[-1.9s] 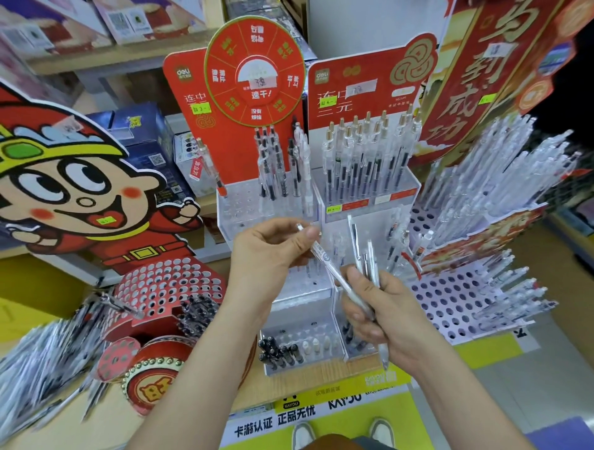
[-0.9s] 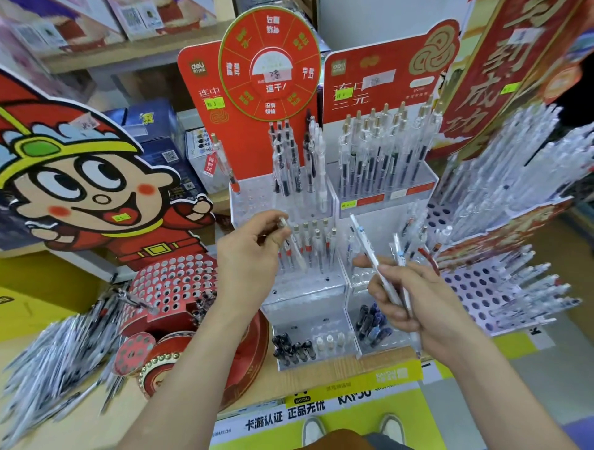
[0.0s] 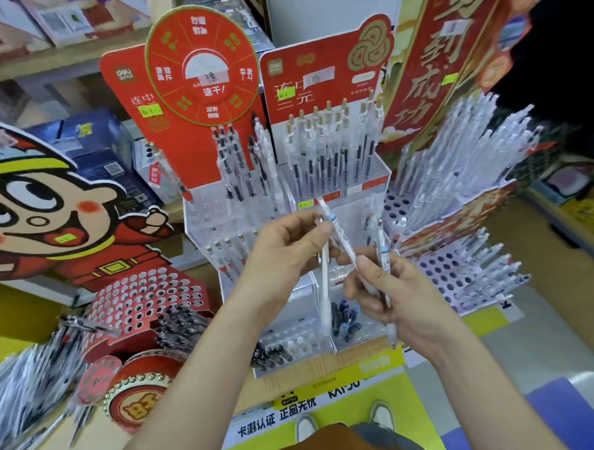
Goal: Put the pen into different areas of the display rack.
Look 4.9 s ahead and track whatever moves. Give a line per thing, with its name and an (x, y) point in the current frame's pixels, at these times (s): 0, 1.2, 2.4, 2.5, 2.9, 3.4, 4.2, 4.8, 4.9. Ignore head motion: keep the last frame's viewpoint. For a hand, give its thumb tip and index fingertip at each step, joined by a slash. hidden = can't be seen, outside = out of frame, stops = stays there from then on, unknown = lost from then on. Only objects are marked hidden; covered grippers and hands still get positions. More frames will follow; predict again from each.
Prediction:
white pen with light blue label: (347, 246) (511, 254) (484, 256) (476, 266) (477, 275) hidden hidden hidden hidden
white gel pen: (384, 274) (468, 300) (451, 290) (452, 280) (464, 265) (462, 267) (456, 273) (466, 276) (466, 276)
clear gel pen with silver clip: (325, 283) (449, 292) (433, 285) (433, 283) (443, 268) (447, 276) (443, 276) (441, 275) (438, 274)
left hand: (331, 228)/(335, 228) (473, 287)/(477, 295) (449, 279)/(449, 277) (450, 278)/(451, 278) (457, 263)/(468, 252) (461, 269)/(455, 262) (463, 273)/(455, 268) (459, 268)/(457, 262) (452, 264)/(457, 262)
right hand: (357, 262)/(338, 264) (518, 244)/(522, 217) (483, 255)/(474, 248) (475, 262)/(466, 258) (470, 262)/(464, 259) (486, 256)/(476, 246) (490, 251)/(493, 252) (478, 256)/(475, 262) (469, 251)/(472, 258)

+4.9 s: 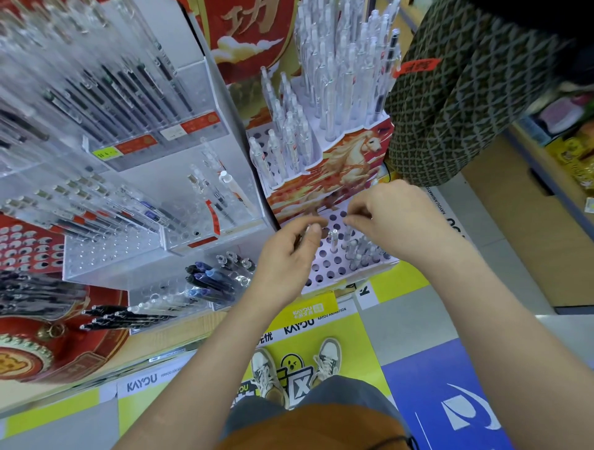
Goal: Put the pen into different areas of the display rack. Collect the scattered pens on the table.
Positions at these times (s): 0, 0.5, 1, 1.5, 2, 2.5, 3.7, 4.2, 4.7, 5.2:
clear gel pen with silver clip: (301, 238) (297, 217) (308, 223) (306, 227) (323, 239) (318, 238) hidden hidden hidden hidden
left hand: (316, 226)/(328, 222) (314, 216)/(322, 202) (319, 222)/(321, 212) (320, 226)/(320, 214) (324, 245)/(325, 230) (325, 242)/(322, 231) outside outside outside outside
right hand: (343, 210)/(350, 218) (357, 208)/(356, 225) (352, 226)/(348, 219) (330, 233)/(325, 229) (331, 230)/(325, 228) (333, 232)/(327, 227) outside outside outside outside

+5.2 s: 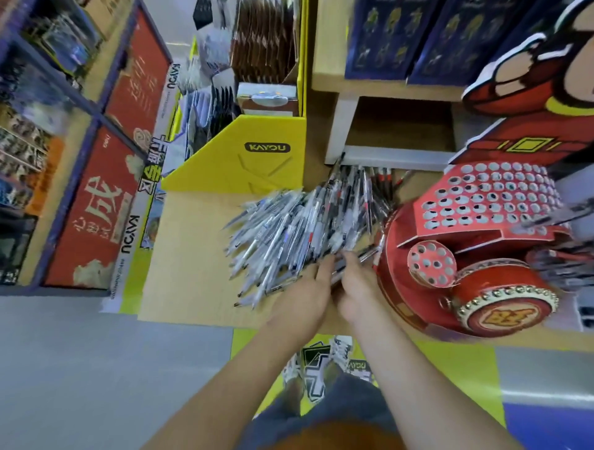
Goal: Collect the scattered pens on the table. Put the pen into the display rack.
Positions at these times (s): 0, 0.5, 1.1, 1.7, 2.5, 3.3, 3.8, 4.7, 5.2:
bunch of assorted pens: (357, 260) (346, 271) (330, 239) (342, 266) (353, 261) (381, 307) (376, 268) outside outside
clear pen with blue band: hidden hidden (265, 244) (308, 245) (278, 240) (253, 145) (310, 173) outside outside
clear pen with red band: hidden hidden hidden hidden hidden (312, 219) (337, 248) outside outside
clear pen with black ink: hidden hidden hidden hidden hidden (266, 167) (315, 196) outside outside
left hand: (319, 284)/(329, 246) (287, 268)/(267, 252) (275, 250)/(263, 260) (318, 262)/(316, 276) (295, 225)/(306, 241) (291, 165)/(295, 174) (344, 195)/(337, 216) outside outside
right hand: (340, 252)/(335, 255) (330, 239)/(344, 244) (315, 246)/(343, 231) (327, 255)/(330, 258) (332, 259)/(332, 262) (359, 326)/(369, 328) (340, 263)/(345, 249) outside outside

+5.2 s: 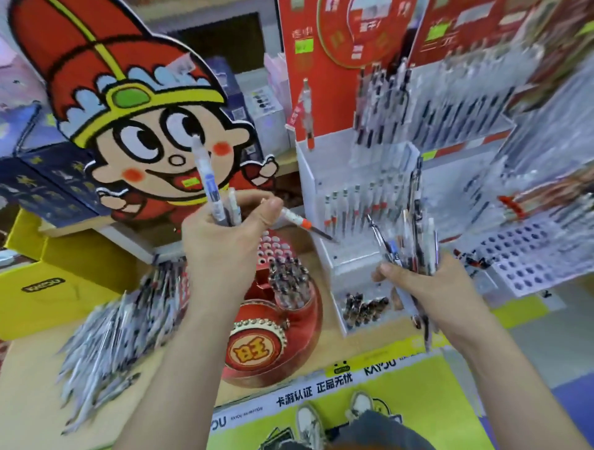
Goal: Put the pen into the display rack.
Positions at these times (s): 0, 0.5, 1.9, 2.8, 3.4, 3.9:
bunch of assorted pens: (413, 260) (412, 238) (413, 230) (415, 229) (464, 250) (518, 274)
clear pen with blue band: (210, 186) (304, 195) (338, 214) (369, 201) (397, 227) (430, 218)
clear pen with red band: (302, 223) (330, 214) hidden hidden hidden hidden
clear pen with black ink: (234, 208) (316, 199) (352, 210) hidden hidden hidden
left hand: (277, 195)/(274, 195) (325, 198)/(311, 206) (371, 205)/(375, 213) (393, 197)/(385, 188) (377, 200)/(371, 191) (410, 192)/(417, 185)
right hand: (380, 263)/(380, 269) (388, 253)/(390, 259) (393, 263)/(397, 257) (399, 255)/(377, 240) (450, 270)/(439, 271) (495, 287)/(479, 284)

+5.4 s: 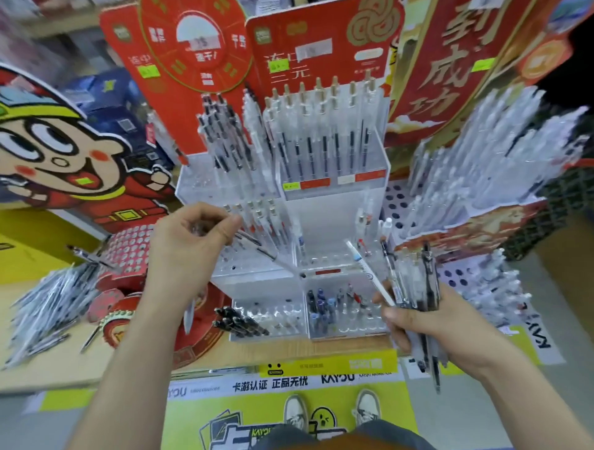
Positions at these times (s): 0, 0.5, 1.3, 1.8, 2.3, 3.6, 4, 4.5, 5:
bunch of assorted pens: (415, 297) (236, 278) (160, 279) (149, 279) (101, 274) (126, 272) (146, 272) (154, 273) (147, 276)
clear pen with black ink: (267, 252) (42, 252) (60, 262) (62, 263) (68, 261) stops
clear pen with black ink: (252, 238) (6, 244) hidden hidden hidden (37, 252) (38, 253) (61, 259) (63, 255)
left hand: (241, 213)/(235, 220) (25, 210)/(8, 219) (91, 239)/(86, 237) (90, 247)/(92, 238) (88, 241)/(100, 227) (81, 228)/(76, 221) (81, 229)/(82, 224) (98, 236)/(104, 231) (101, 240)/(106, 224)
right hand: (382, 314)/(374, 302) (202, 309)/(208, 293) (131, 293)/(141, 286) (124, 281)/(131, 277) (58, 293)/(91, 279) (85, 285)/(125, 283) (112, 292)/(125, 289) (123, 279)/(137, 276) (113, 281)/(128, 273)

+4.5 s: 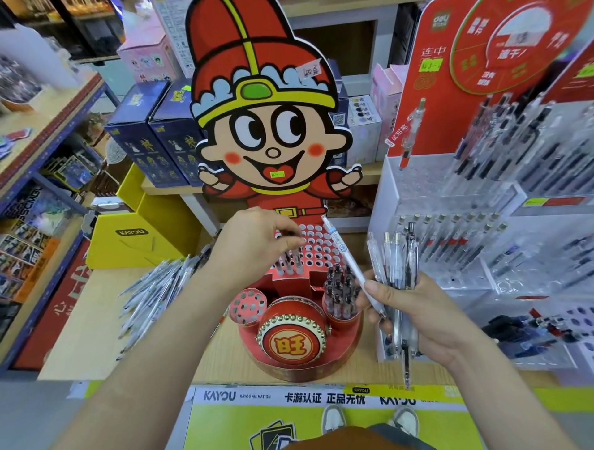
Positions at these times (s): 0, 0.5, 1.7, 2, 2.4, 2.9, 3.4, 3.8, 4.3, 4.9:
bunch of assorted pens: (397, 283) (393, 286) (424, 293) (435, 300) (474, 319) outside outside outside outside outside
clear pen with blue band: hidden hidden (360, 284) (388, 256) (413, 275) (576, 282) outside outside outside (568, 260)
left hand: (303, 235)/(302, 230) (305, 239)/(303, 223) (336, 193)/(366, 200) (374, 207)/(389, 203) (400, 235)/(402, 223) (524, 252)/(536, 244) outside outside outside (561, 235)/(563, 225)
right hand: (364, 287)/(359, 283) (358, 288)/(351, 279) (387, 297)/(384, 294) (400, 297)/(386, 291) (430, 316)/(415, 311) outside outside outside outside outside

